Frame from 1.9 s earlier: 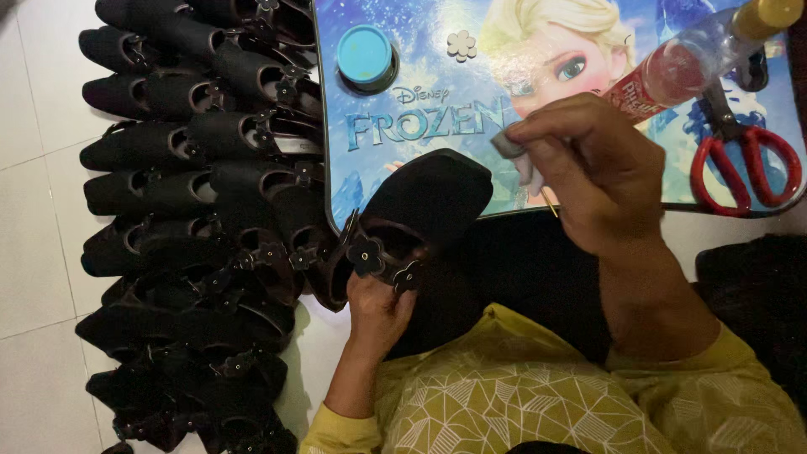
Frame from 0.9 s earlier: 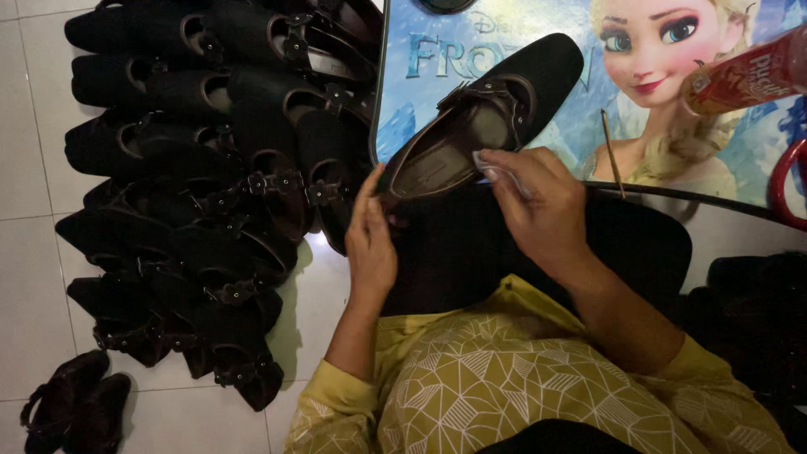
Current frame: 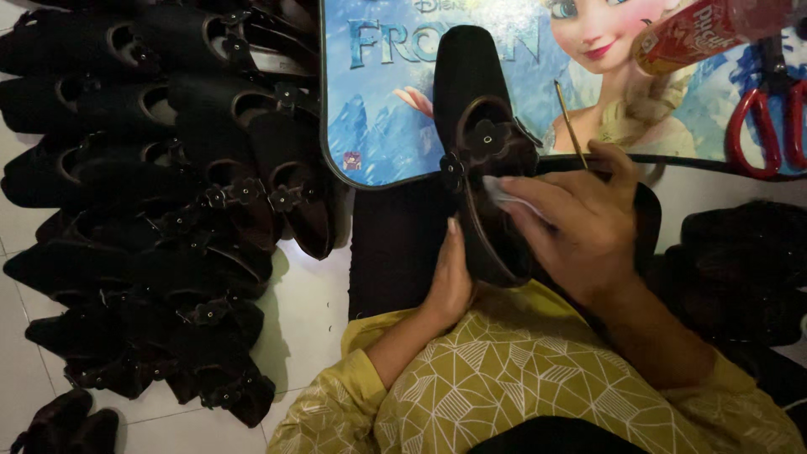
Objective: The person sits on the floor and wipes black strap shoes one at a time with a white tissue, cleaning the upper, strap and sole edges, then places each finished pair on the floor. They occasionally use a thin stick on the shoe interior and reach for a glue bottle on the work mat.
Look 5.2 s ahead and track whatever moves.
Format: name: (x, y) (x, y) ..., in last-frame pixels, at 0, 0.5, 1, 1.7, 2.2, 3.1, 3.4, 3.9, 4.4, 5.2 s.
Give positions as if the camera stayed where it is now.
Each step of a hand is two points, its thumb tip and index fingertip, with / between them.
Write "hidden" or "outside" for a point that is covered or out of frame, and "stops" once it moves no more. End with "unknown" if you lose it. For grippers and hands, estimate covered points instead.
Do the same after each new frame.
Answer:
black shoe with flower strap: (485, 154) (487, 153) (489, 155) (475, 155) (469, 155) (475, 148) (464, 158) (488, 130) (516, 118) (489, 124)
white tissue: (507, 195) (514, 189) (514, 190) (488, 183) (487, 214) (511, 174) (482, 225) (518, 187) (493, 227) (594, 218)
left hand: (467, 249)/(459, 208) (464, 238)/(464, 206) (462, 240)/(469, 202) (427, 230)/(460, 211) (414, 227)/(450, 209) (428, 233)/(448, 216) (403, 228)/(444, 213) (444, 208)/(443, 172) (467, 225)/(445, 151) (433, 215)/(428, 153)
right hand: (511, 206)/(511, 184) (492, 250)/(471, 198) (504, 261)/(489, 214) (486, 271)/(470, 224) (489, 205)/(497, 186) (462, 235)/(469, 177) (483, 284)/(469, 268) (499, 201)/(503, 181) (507, 249)/(498, 237) (618, 190)/(619, 183)

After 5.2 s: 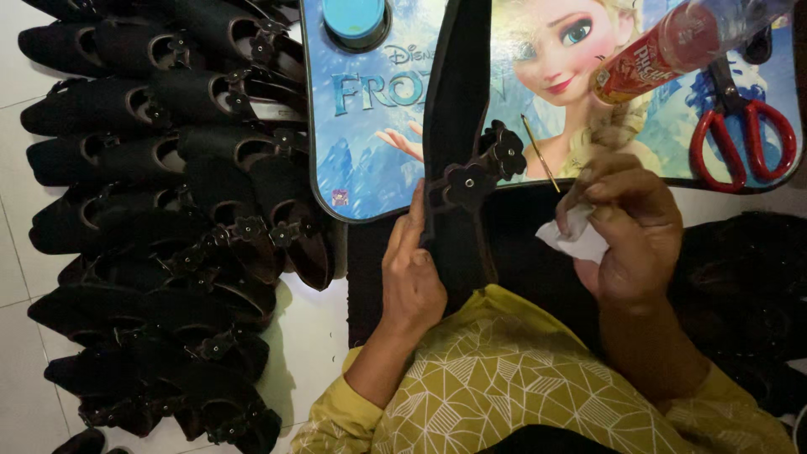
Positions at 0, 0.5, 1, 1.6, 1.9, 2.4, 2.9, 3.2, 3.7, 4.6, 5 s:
black shoe with flower strap: (460, 158) (476, 163) (438, 143) (424, 117) (253, 215) outside outside outside stops
black shoe with flower strap: (227, 410) (227, 410) (227, 410) (227, 410) (227, 410) (227, 410) (227, 410) (227, 410) (213, 421) (476, 89) (479, 58)
black shoe with flower strap: hidden hidden hidden (168, 399) (168, 399) (168, 399) (168, 399) (168, 399) (149, 383) (471, 5) outside
white tissue: (574, 237) (544, 151) (629, 78) (456, 230) (541, 111) (519, 94) (522, 97) (512, 116) (505, 144) (721, 160) outside
left hand: (419, 242)/(415, 185) (432, 247)/(430, 193) (360, 218)/(417, 190) (389, 207)/(401, 173) (288, 336)/(270, 269) outside outside (218, 396)/(170, 433) (203, 397)/(185, 403) (455, 50)/(451, 41) (478, 28)/outside
right hand: (593, 209)/(593, 203) (537, 127)/(539, 117) (611, 35)/(620, 23) (455, 206)/(470, 202) (518, 58)/(522, 53) (507, 62)/(500, 64) (507, 66)/(490, 71) (498, 85)/(496, 88) (493, 122)/(498, 114) (758, 131)/(779, 113) (804, 11)/outside

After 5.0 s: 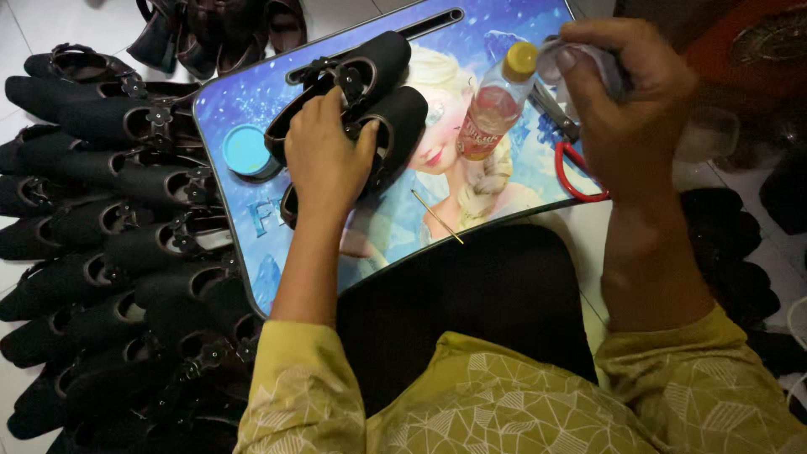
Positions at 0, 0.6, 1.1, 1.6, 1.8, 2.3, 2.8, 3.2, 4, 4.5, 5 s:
black shoe with flower strap: (376, 149) (361, 156) (368, 162) (363, 234) (347, 239) (344, 234) (340, 234) (340, 233) (341, 234) (353, 233) (374, 237)
white tissue: (583, 66) (552, 76) (600, 170) hidden hidden hidden (397, 228) (366, 234) (346, 257) (386, 283) (402, 282)
plastic bottle with red label and yellow cap: (496, 107) (501, 110) (579, 130) (529, 119) (506, 116) (473, 137) stops
left hand: (369, 126)/(334, 98) (348, 220)/(279, 193) (360, 226)/(306, 186) (385, 298)/(316, 274) (316, 298)/(327, 268) (301, 305)/(337, 275) (298, 308)/(331, 286) (298, 311)/(334, 287) (307, 311)/(339, 288) (319, 311)/(340, 288) (368, 309)/(335, 279)
right hand: (576, 62)/(575, 39) (537, 86)/(548, 63) (627, 100)/(624, 100) (600, 93)/(595, 81) (572, 88)/(571, 76) (556, 98)/(559, 80) (393, 229)/(383, 213) (371, 242)/(361, 237) (356, 258)/(349, 250) (371, 286)/(366, 278) (386, 274)/(379, 268)

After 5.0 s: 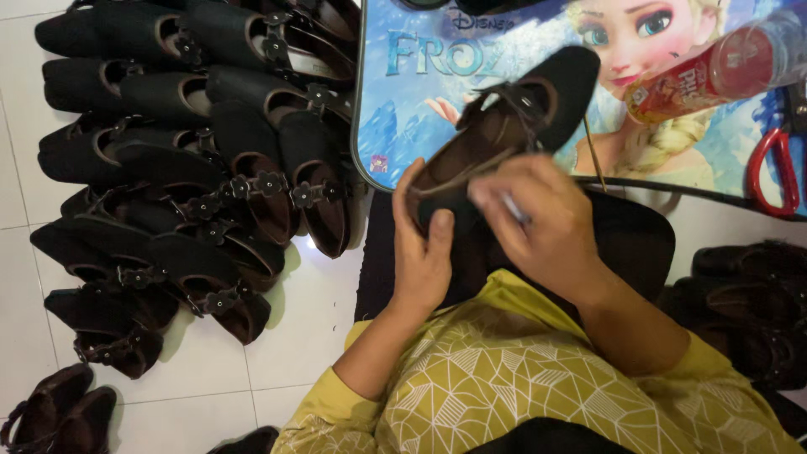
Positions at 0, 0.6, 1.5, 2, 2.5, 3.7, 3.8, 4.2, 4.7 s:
black shoe with flower strap: (502, 139) (507, 164) (497, 172) (509, 183) (474, 160) (479, 165) (484, 164) (494, 160) (422, 144)
white tissue: (504, 202) (455, 249) hidden hidden (528, 230) (540, 234) (531, 206) (527, 200) (632, 275)
left hand: (447, 212)/(417, 166) (429, 240)/(432, 177) (435, 188)/(506, 183) (485, 240)/(475, 188) (428, 200)/(437, 176) (479, 185)/(438, 135) (506, 199)/(458, 136) (512, 183)/(454, 124) (402, 161)/(397, 145)
right hand: (489, 185)/(490, 175) (456, 265)/(451, 250) (497, 250)/(499, 249) (452, 288)/(475, 232) (499, 318)/(495, 247) (551, 227)/(571, 210) (525, 214)/(544, 197) (518, 209)/(530, 201) (665, 286)/(658, 270)

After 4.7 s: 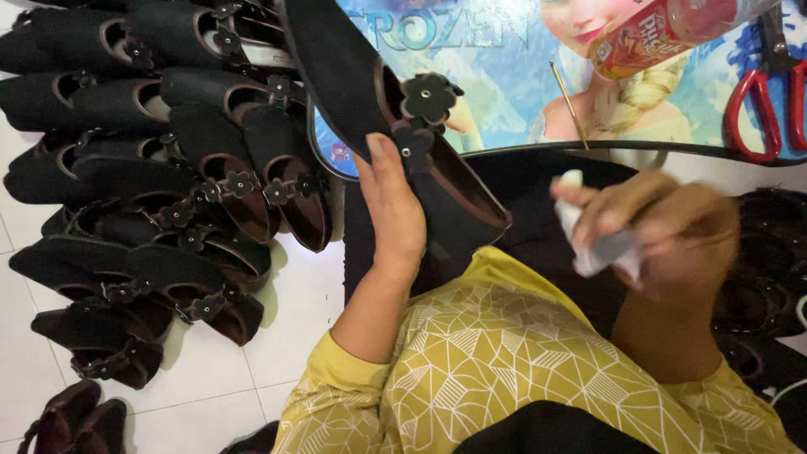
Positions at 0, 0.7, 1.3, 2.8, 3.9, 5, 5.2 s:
black shoe with flower strap: (393, 126) (365, 129) (368, 132) (384, 132) (449, 213) (486, 215) (490, 207)
white tissue: (599, 242) (599, 201) (701, 109) (701, 109) (673, 100) (544, 227) (538, 228)
thin stick: (569, 105) (569, 105) (548, 108) (526, 213) (573, 103) stops
left hand: (372, 147)/(369, 130) (342, 161)/(336, 137) (333, 156)/(335, 137) (344, 147)/(353, 129) (401, 217)/(452, 162) (483, 263)/(484, 161) (485, 255)/(485, 156)
right hand: (639, 249)/(631, 233) (619, 166)/(630, 158) (558, 131)/(565, 128) (549, 216)/(532, 209) (654, 94)/(662, 92) (537, 208)/(544, 200) (533, 205)/(542, 198)

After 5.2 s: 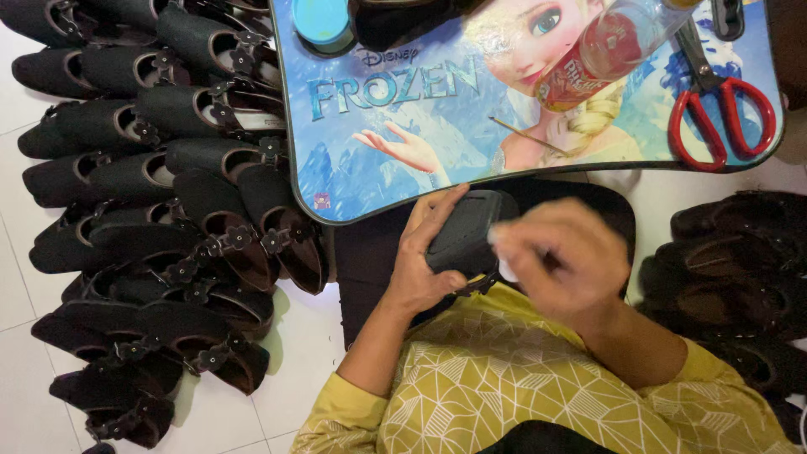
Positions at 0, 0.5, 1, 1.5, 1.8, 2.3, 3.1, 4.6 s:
black shoe with flower strap: (469, 236) (467, 250) (479, 241) (472, 255) (489, 265) (476, 265) (451, 227) outside
white tissue: (502, 252) (527, 215) (530, 216) (465, 244) (532, 204) (541, 192) (508, 235) (474, 230)
left hand: (467, 282)/(462, 189) (448, 295)/(467, 201) (445, 262)/(468, 187) (422, 221)/(455, 191) (443, 228)/(473, 197) (453, 260)/(469, 201) (396, 192)/(462, 182) outside
right hand: (505, 230)/(511, 224) (511, 194)/(516, 187) (532, 211)/(540, 201) (472, 258)/(466, 247) (519, 193)/(524, 188) (542, 165)/(541, 161) (525, 223)/(517, 215) (485, 200)/(478, 194)

